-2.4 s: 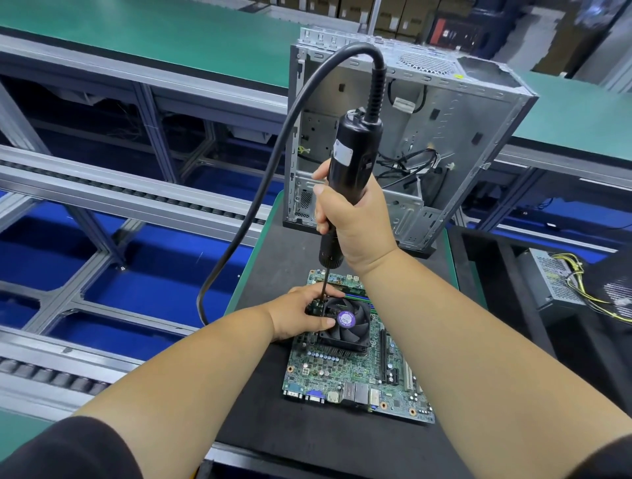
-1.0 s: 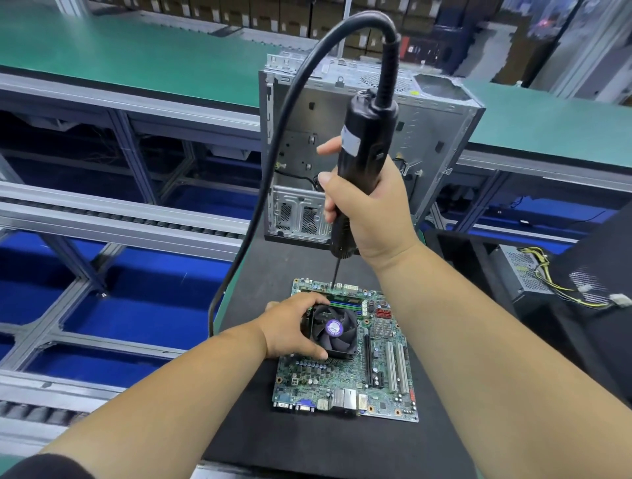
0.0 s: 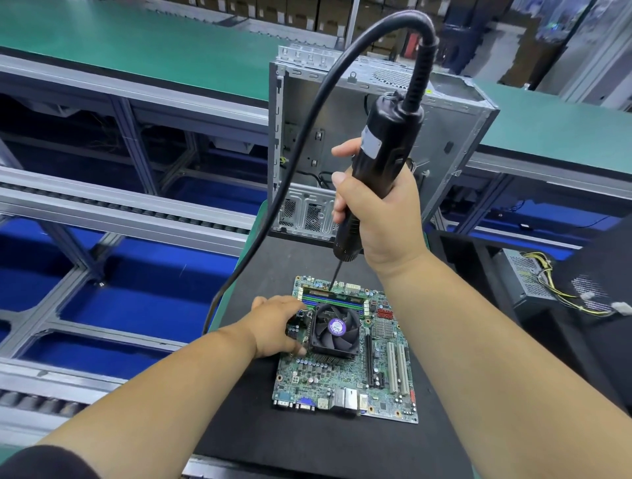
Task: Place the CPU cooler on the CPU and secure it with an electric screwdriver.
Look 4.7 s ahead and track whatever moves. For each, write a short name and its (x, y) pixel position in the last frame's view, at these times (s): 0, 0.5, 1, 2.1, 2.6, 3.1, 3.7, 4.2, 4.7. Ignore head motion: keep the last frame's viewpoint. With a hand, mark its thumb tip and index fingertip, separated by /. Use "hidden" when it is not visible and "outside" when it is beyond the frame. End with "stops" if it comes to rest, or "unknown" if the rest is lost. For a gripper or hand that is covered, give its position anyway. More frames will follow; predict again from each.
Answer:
black corded electric screwdriver: (375, 173) (379, 178) (416, 179) (359, 220) (340, 221) (331, 212) (339, 208) (321, 216) (320, 224)
left hand: (307, 349)/(305, 303) (307, 353)/(311, 300) (326, 352)/(328, 297) (320, 346)/(318, 303) (319, 346)/(312, 298) (321, 349)/(328, 300) (318, 350)/(325, 301) (321, 353)/(321, 300) (317, 349)/(319, 301)
right hand: (336, 178)/(338, 157) (339, 183)/(339, 163) (375, 183)/(375, 164) (322, 224)/(320, 210) (304, 230)/(300, 215) (298, 218)/(299, 210) (306, 207)/(313, 207) (291, 224)/(292, 217) (285, 232)/(296, 232)

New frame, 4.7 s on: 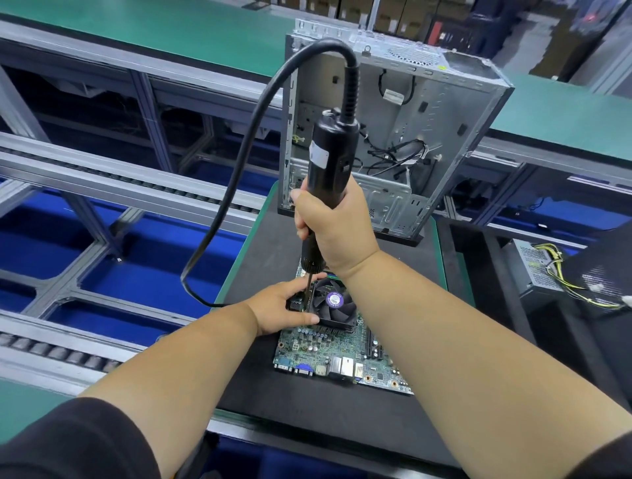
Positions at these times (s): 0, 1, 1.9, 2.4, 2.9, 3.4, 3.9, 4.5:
black corded electric screwdriver: (326, 186) (295, 191) (353, 158) (351, 162) (358, 163) (372, 155) (363, 163) (352, 166)
left hand: (318, 317)/(323, 271) (320, 318)/(319, 276) (311, 298)/(314, 275) (308, 319)/(307, 277) (302, 313)/(310, 282) (309, 263)/(308, 267) (296, 292)/(311, 281) (309, 291)/(308, 289)
right hand: (292, 191)/(302, 193) (266, 203)/(265, 183) (318, 165)/(318, 149) (317, 167)/(317, 153) (324, 166)/(325, 152) (338, 159)/(340, 144) (331, 166)/(331, 152) (321, 171)/(321, 158)

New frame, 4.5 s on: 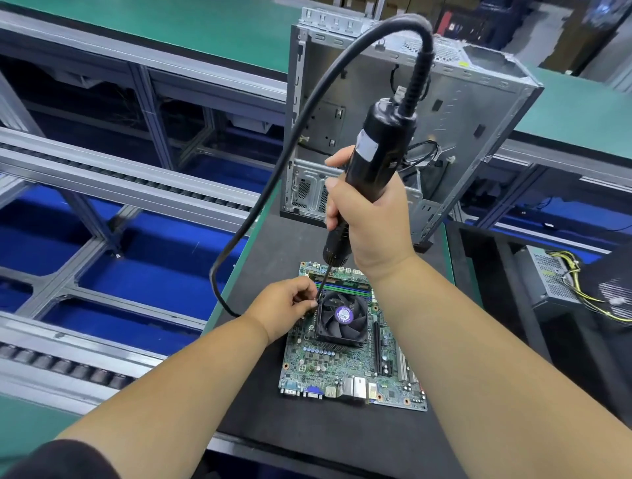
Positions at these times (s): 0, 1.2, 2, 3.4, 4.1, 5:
black corded electric screwdriver: (365, 178) (341, 167) (346, 163) (347, 169) (340, 171) (380, 157)
left hand: (313, 303)/(312, 302) (329, 337)/(336, 286) (328, 334)/(335, 286) (327, 334)/(335, 287) (327, 333)/(332, 286) (334, 336)/(338, 287)
right hand: (330, 182)/(330, 168) (308, 176)/(306, 162) (313, 170)/(318, 165) (315, 178)/(318, 172) (306, 183)/(314, 181) (338, 167)/(339, 140)

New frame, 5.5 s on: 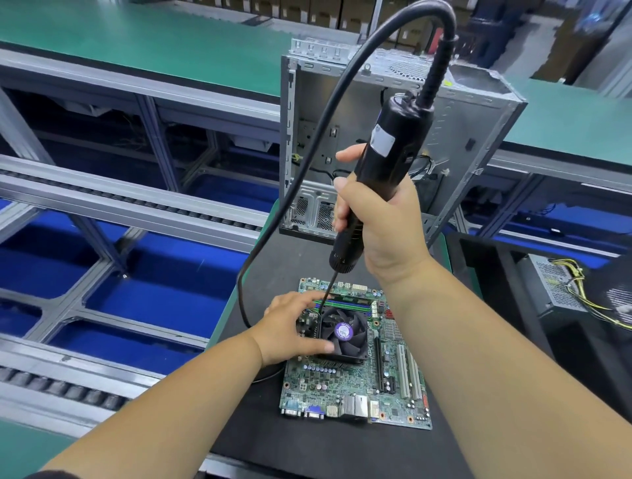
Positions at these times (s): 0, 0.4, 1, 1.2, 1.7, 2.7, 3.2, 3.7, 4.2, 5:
black corded electric screwdriver: (378, 178) (376, 172) (375, 172) (381, 176) (395, 181) (489, 227) (481, 232) (493, 232) (497, 232) (372, 212)
left hand: (333, 347)/(331, 296) (347, 266)/(345, 254) (347, 255)/(357, 246) (349, 259)/(356, 256) (349, 280)/(353, 258) (349, 367)/(349, 302) (350, 363)/(346, 302) (368, 374)/(365, 306) (362, 373)/(363, 306) (329, 348)/(329, 304)
right hand: (336, 184)/(338, 163) (334, 158)/(346, 150) (388, 121)/(365, 133) (398, 125)/(363, 138) (413, 133)/(371, 139) (516, 199)/(459, 190) (505, 207)/(453, 198) (509, 210)/(474, 195) (522, 212)/(468, 190) (327, 208)/(334, 191)

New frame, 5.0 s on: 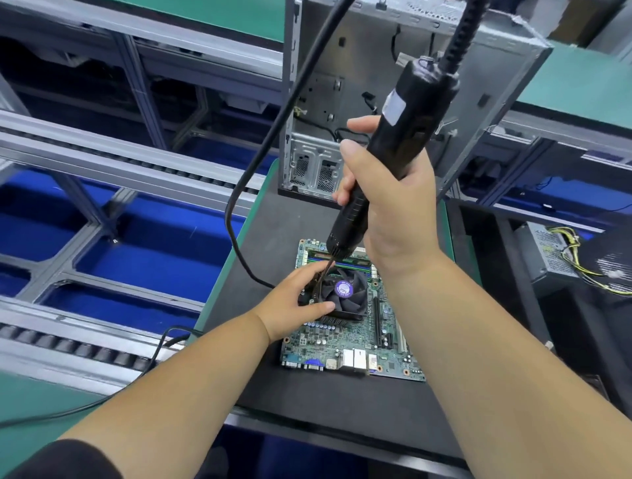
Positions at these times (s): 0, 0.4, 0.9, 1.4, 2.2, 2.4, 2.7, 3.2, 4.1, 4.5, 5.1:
black corded electric screwdriver: (390, 153) (381, 158) (380, 163) (382, 161) (364, 165) (361, 167) (349, 165) (354, 157) (336, 165) (347, 163) (342, 166)
left hand: (331, 304)/(331, 262) (329, 304)/(329, 262) (331, 305)/(330, 262) (331, 305)/(329, 262) (330, 306)/(324, 262) (330, 309)/(323, 263) (329, 307)/(326, 264) (323, 303)/(328, 265) (321, 301)/(327, 264) (319, 302)/(326, 263) (325, 315)/(317, 264)
right hand: (342, 147)/(349, 131) (333, 152)/(338, 138) (333, 158)/(338, 144) (333, 158)/(339, 144) (321, 172)/(321, 163) (318, 173)/(320, 166) (310, 172)/(313, 169) (315, 158)/(325, 161) (298, 173)/(303, 168) (306, 172)/(312, 170) (303, 173)/(305, 162)

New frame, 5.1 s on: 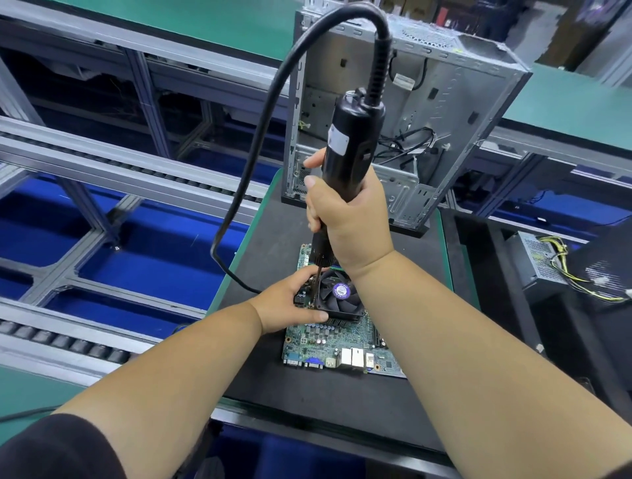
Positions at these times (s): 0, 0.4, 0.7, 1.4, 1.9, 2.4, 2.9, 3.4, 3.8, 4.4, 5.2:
black corded electric screwdriver: (343, 173) (357, 164) (365, 162) (384, 150) (391, 152) (387, 151) (386, 153) (393, 153) (395, 159) (387, 157) (351, 142)
left hand: (325, 315)/(318, 267) (324, 317)/(331, 262) (326, 314)/(332, 260) (296, 306)/(315, 255) (292, 253)/(294, 254) (313, 282)/(314, 277) stops
right hand: (309, 179)/(310, 169) (321, 167)/(322, 158) (328, 164)/(329, 153) (345, 149)/(348, 140) (355, 147)/(358, 141) (352, 148)/(356, 140) (350, 149)/(354, 138) (354, 150)/(360, 139) (359, 151)/(364, 144) (351, 151)/(356, 144) (320, 141)/(326, 136)

